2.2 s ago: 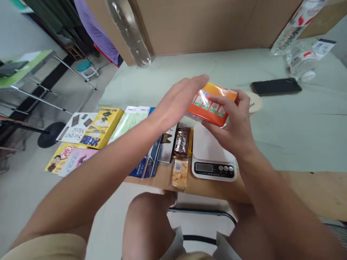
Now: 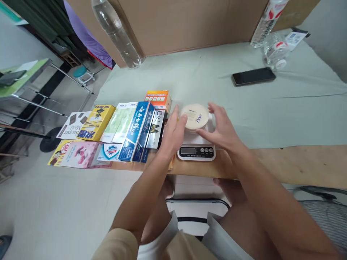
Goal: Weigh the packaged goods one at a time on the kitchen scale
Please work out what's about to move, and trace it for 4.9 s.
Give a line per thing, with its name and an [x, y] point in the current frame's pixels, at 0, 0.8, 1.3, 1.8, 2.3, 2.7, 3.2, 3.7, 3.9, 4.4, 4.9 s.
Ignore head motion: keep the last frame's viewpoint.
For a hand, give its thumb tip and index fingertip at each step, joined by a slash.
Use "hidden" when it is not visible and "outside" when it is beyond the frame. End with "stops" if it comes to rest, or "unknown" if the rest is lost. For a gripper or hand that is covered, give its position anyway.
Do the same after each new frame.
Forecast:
round cream Dove jar: [194, 120] [185, 118] [182, 94] [233, 103] outside outside outside hidden hidden hidden hidden
dark brown snack packet: [168, 127] [168, 127] [168, 127] [168, 127] [168, 127] [168, 127] [168, 127] [168, 127] [168, 127] [168, 130] [178, 121]
left hand: [186, 114]/[182, 105] [189, 132]/[182, 113] [173, 127]/[170, 115] [209, 134]/[199, 114] outside outside outside [168, 145]/[172, 144] [136, 142]/[140, 139] [167, 152]/[169, 151] [170, 146]/[173, 139]
right hand: [195, 131]/[205, 104] [186, 131]/[191, 108] [180, 109]/[190, 85] [221, 118]/[241, 95] outside [343, 114]/outside outside [191, 121]/[178, 112] [163, 123]/[150, 120] [168, 131]/[167, 120] [178, 118]/[174, 108]

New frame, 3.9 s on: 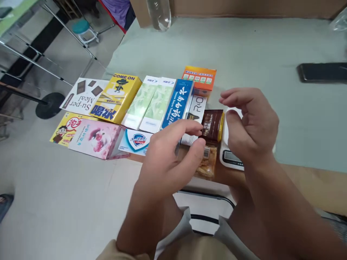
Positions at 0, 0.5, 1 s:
dark brown snack packet: [212, 124] [211, 123] [238, 115]
left hand: [203, 139]/[208, 135] [228, 157]/[226, 154] [231, 148]/[231, 139]
right hand: [234, 115]/[218, 107] [211, 124]/[210, 109] [240, 111]/[237, 94]

